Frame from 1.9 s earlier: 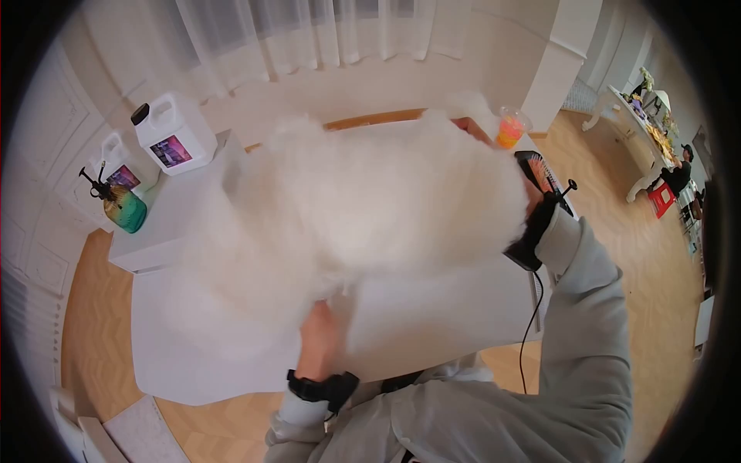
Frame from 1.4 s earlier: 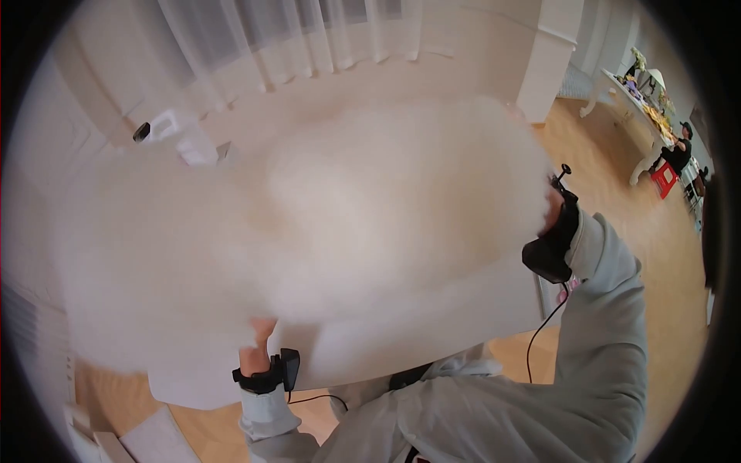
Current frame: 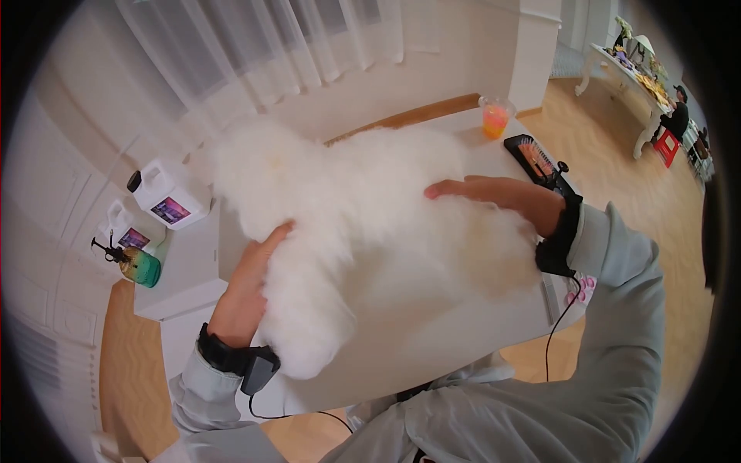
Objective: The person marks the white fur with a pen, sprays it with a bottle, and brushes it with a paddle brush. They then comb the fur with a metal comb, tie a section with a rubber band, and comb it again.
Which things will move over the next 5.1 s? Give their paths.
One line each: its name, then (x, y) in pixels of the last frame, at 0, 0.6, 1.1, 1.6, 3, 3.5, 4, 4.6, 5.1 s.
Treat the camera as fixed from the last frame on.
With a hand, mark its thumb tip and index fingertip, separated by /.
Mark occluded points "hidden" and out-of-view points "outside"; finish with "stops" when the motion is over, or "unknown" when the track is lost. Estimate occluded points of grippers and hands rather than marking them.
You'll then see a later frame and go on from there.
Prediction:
fluffy white fur dog model: (359, 203) (371, 221) (343, 226) stops
green glass spray bottle: (539, 199) (539, 199) (539, 199) (539, 198) (572, 196) (596, 266) (514, 369) (441, 351) (392, 355)
left hand: (292, 227)/(297, 228) (304, 284)/(323, 231) (268, 258)/(264, 251) (243, 245)/(236, 219) (442, 253)/(474, 199) (482, 271)/(544, 232) (475, 236)/(515, 186) (344, 287)/(336, 283) (324, 308)/(321, 311)
right hand: (431, 202)/(443, 206) (428, 207)/(450, 214) (567, 131)/(567, 129) (558, 154)/(548, 173) (550, 174)/(545, 182) (582, 241)/(573, 243) (554, 325)/(513, 343) (473, 263)/(455, 299) (378, 281)/(380, 319)

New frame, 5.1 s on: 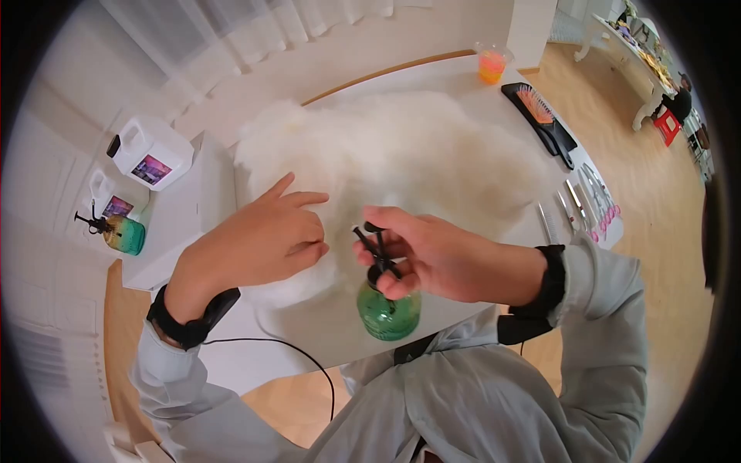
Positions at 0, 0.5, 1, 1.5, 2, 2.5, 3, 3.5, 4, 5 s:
green glass spray bottle: (388, 302) (419, 295) (383, 275) (360, 198) (299, 175) (303, 152) (393, 168) (423, 229) (542, 96) (534, 137)
left hand: (309, 250)/(307, 254) (304, 263)/(309, 260) (262, 222)/(246, 172) (289, 231)/(279, 189) (234, 135)/(260, 131) (242, 153)/(258, 145) (291, 119)/(303, 108) (336, 143)/(354, 134) (279, 151)/(296, 124) (255, 183)/(275, 189)
right hand: (368, 211)/(372, 258) (356, 222)/(372, 264) (340, 130)/(362, 211) (282, 143)/(330, 166) (222, 137)/(273, 144) (241, 94)/(274, 101) (339, 73)/(368, 89) (380, 119)/(404, 157) outside/(543, 10) (558, 90)/(540, 103)

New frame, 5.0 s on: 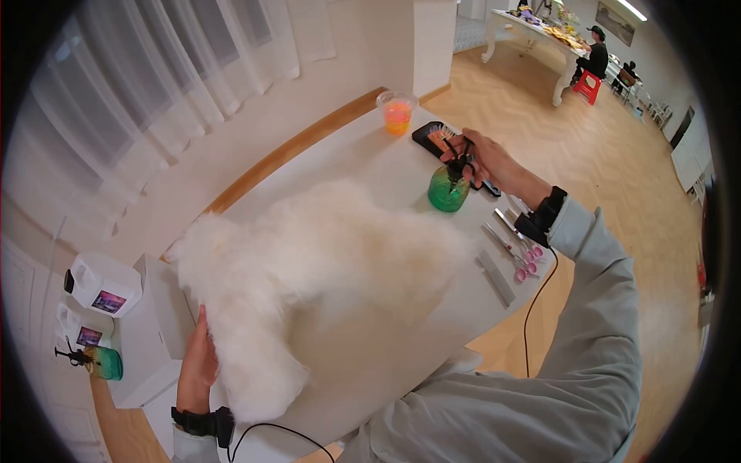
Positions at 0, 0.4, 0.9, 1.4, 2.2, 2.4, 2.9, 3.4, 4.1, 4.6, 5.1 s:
fluffy white fur dog model: (301, 252) (301, 252) (295, 257) (292, 246) (234, 204) (237, 211) (233, 213) (230, 205) (232, 227) (232, 227) (235, 232)
left hand: (202, 307)/(221, 303) (208, 316)/(232, 310) (207, 311)/(235, 312) (214, 332)/(231, 318) (239, 298)/(221, 282) (243, 312)/(230, 290) (244, 310)/(230, 288) (198, 302)/(211, 287) (209, 303)/(217, 290) unknown
right hand: (464, 130)/(449, 148) (459, 130)/(451, 148) (408, 195)/(405, 212) (395, 272)/(361, 250) (346, 231)/(324, 188) (357, 247)/(331, 211) (350, 234)/(335, 216) (362, 236)/(351, 215) (374, 264)/(373, 219) (348, 206)/(345, 189) (385, 222)/(376, 200)

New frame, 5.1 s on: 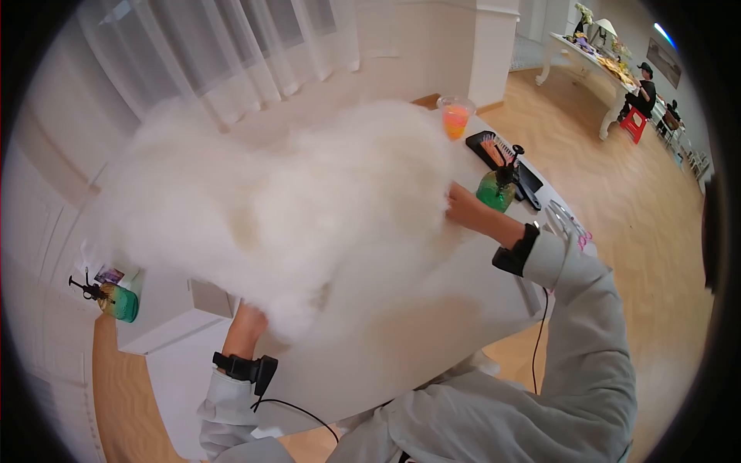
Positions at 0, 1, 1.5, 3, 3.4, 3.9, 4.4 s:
fluffy white fur dog model: (295, 197) (276, 197) stops
green glass spray bottle: (497, 189) (501, 197) (503, 201) (332, 318) (360, 287) (469, 169) (496, 195)
left hand: (254, 275)/(266, 264) (261, 344)/(253, 332) (288, 334)/(271, 310) (207, 246)/(225, 202) (222, 247)/(231, 203) (319, 227)/(332, 192) (329, 216)/(354, 169)
right hand: (441, 214)/(435, 193) (511, 166)/(512, 179) (513, 174)/(511, 170) (284, 148)/(323, 252) (303, 164)/(340, 221) (344, 43)/(426, 121) (441, 67)/(464, 139)

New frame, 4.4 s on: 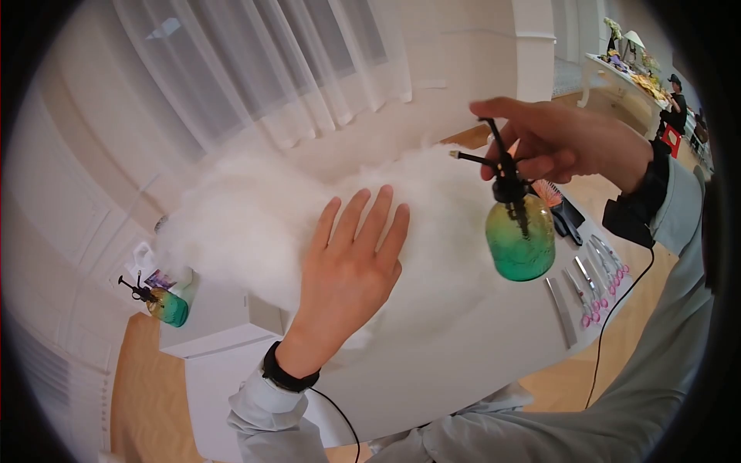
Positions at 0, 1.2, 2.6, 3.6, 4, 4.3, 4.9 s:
green glass spray bottle: (520, 235) (548, 317) (368, 418) (174, 352) (193, 293) (199, 289) (203, 290)
left hand: (379, 249)/(402, 210) (412, 243)/(423, 195) (305, 354)/(304, 349) (212, 340)/(163, 324) (205, 300)/(177, 273) (208, 295)/(183, 270) (212, 297)/(190, 272)
right hand: (474, 118)/(498, 183) (535, 256)/(540, 287) (332, 373)/(352, 400) (135, 328)/(152, 350) (253, 397)/(260, 384) (326, 380)/(323, 375) (377, 370)/(372, 369)

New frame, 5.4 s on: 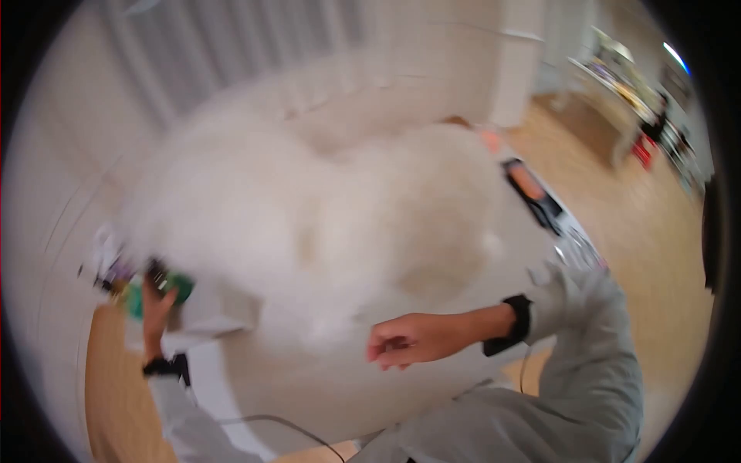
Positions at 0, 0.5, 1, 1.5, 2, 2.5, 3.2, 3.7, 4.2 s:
black paddle brush: (529, 188) (529, 188) (532, 189) (548, 172) (551, 151) (502, 229) (387, 72) (149, 189) (238, 99)
left hand: (174, 290)/(154, 264) (131, 332)/(128, 319) (246, 337)/(223, 299) (281, 376)/(250, 332) (431, 399)/(456, 363) (336, 344)/(317, 335) (138, 209)/(101, 171) (306, 297)/(238, 251) (320, 317)/(240, 289)
right hand: (383, 362)/(376, 362) (551, 151)/(548, 141) (547, 215)/(554, 214) (551, 193)/(554, 199) (571, 182)/(572, 173) (538, 289)/(531, 258) (430, 220)/(401, 189) (232, 259)/(263, 218) (341, 210)/(380, 207)

